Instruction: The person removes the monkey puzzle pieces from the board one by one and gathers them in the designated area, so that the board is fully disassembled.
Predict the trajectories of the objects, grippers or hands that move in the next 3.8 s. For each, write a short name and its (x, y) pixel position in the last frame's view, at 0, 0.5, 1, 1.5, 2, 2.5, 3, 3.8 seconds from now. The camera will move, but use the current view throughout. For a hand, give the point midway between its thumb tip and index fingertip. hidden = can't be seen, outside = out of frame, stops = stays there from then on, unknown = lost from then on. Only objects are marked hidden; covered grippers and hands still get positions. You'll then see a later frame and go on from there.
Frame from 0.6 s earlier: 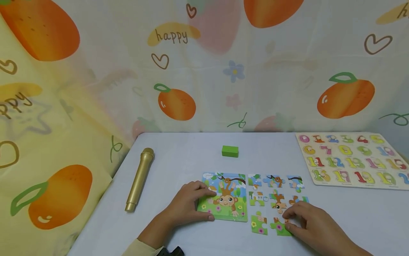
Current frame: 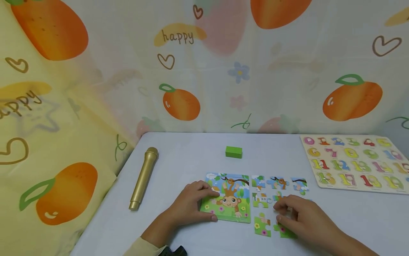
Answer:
green monkey jigsaw piece: (286, 213) (265, 203) (244, 200) (240, 206) (239, 208) (240, 207) (256, 207) (299, 223)
left hand: (215, 206) (224, 206) stops
right hand: (270, 213) (249, 202) (234, 199) (232, 208) (233, 207) (235, 204) (249, 205) (291, 220)

